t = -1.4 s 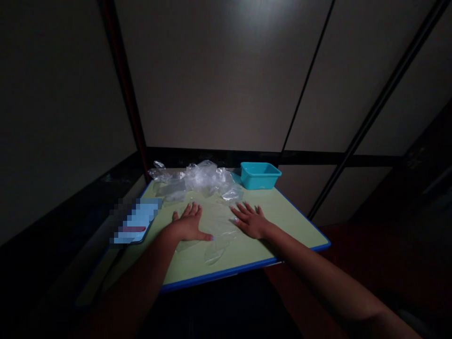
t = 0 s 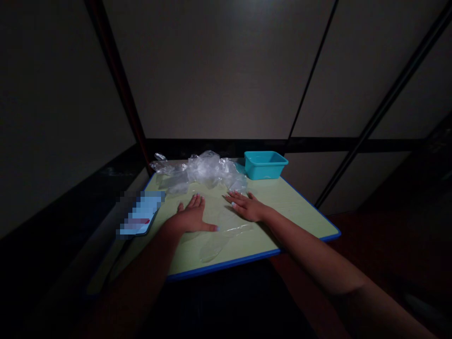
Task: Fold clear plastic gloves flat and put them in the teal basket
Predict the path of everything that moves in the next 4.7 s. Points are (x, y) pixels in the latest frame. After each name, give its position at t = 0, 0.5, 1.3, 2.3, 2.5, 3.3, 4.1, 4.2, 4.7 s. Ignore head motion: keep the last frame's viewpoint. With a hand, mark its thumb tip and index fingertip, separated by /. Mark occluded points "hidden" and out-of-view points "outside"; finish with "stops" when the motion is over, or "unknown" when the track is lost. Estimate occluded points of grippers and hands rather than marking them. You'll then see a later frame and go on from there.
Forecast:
clear plastic glove: (218, 221) (218, 221) (218, 221) (216, 212) (216, 212) (222, 216) (219, 214) stops
left hand: (218, 230)/(204, 197) (215, 219)/(203, 194) unknown
right hand: (232, 205)/(226, 195) (234, 214)/(228, 205) (234, 258)/(216, 253) (233, 237)/(215, 228) (233, 236)/(216, 228) (238, 233)/(236, 226) (237, 227)/(241, 225) (237, 226)/(241, 224) (236, 223)/(242, 224)

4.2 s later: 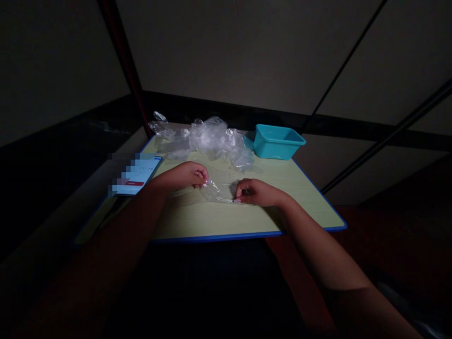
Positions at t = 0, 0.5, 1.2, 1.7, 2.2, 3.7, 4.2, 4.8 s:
left hand: (206, 183)/(207, 183) (205, 185)/(204, 185) (205, 186)/(202, 186) (203, 185)/(201, 186) (203, 186)/(199, 186) (216, 186)/(219, 166) (208, 191)/(207, 169) (210, 199)/(211, 174)
right hand: (235, 203)/(240, 202) (235, 200)/(241, 201) (236, 201)/(244, 201) (240, 199)/(245, 200) (239, 199)/(244, 198) (235, 193)/(235, 185) (197, 210)/(209, 188) (203, 211)/(218, 189)

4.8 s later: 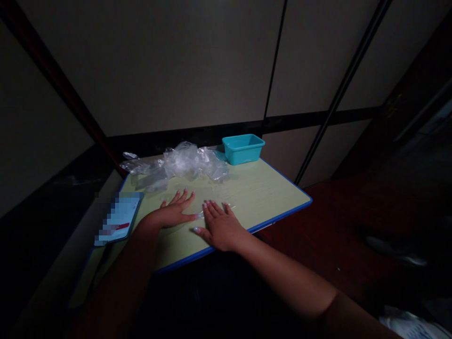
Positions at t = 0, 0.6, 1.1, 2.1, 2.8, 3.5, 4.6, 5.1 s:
left hand: (198, 217)/(194, 194) (200, 213)/(192, 190) (195, 212)/(189, 191) (207, 215)/(197, 190) (200, 216)/(190, 190) (200, 220)/(190, 192) (178, 190)/(175, 188) (176, 190)/(174, 189)
right hand: (193, 230)/(203, 206) (213, 226)/(221, 201) (187, 237)/(196, 212) (206, 235)/(218, 208) (192, 239)/(201, 210) (215, 232)/(222, 207) (214, 191)/(217, 186) (219, 186)/(217, 185)

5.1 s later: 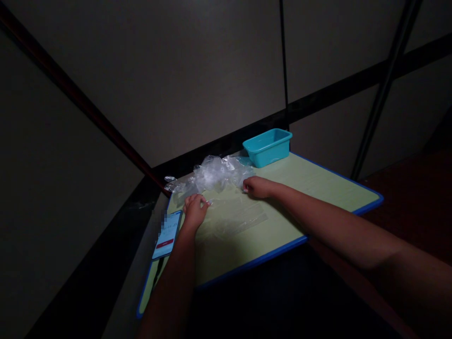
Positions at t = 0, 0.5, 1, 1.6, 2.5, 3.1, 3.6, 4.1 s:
left hand: (207, 203)/(206, 203) (209, 201)/(208, 199) (215, 214)/(214, 214) (215, 218)/(213, 219) (229, 218)/(228, 200) (234, 223)/(230, 203) (226, 214)/(223, 197) (194, 201)/(194, 205)
right hand: (248, 193)/(246, 192) (251, 192)/(246, 192) (252, 191)/(243, 190) (244, 197)/(235, 194) (233, 213)/(224, 202) (246, 210)/(241, 191) (248, 199)/(242, 186) (241, 197)/(232, 188)

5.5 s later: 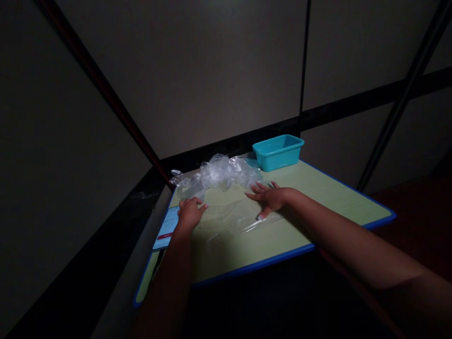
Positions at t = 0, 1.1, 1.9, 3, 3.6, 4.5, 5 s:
left hand: (206, 205)/(201, 204) (209, 206)/(204, 208) (244, 235)/(249, 219) (242, 248)/(252, 236) unknown
right hand: (259, 221)/(245, 194) (249, 209)/(245, 188) (249, 186)/(243, 183) (295, 240)/(277, 224) (296, 240)/(279, 221) (297, 236)/(282, 225) (294, 239)/(279, 222)

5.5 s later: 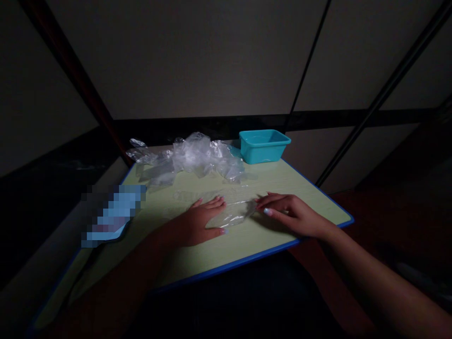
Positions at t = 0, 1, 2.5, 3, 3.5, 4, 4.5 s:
left hand: (224, 232)/(228, 205) (218, 227)/(228, 209) (217, 209)/(213, 217) (213, 203)/(208, 209) (211, 203)/(207, 212) (211, 205)/(206, 213) (211, 211)/(209, 213)
right hand: (266, 214)/(259, 220) (270, 187)/(260, 198) (262, 199)/(252, 186) (249, 193)/(248, 194) (247, 192)/(248, 195) (247, 191)/(251, 195) (247, 199)/(250, 198)

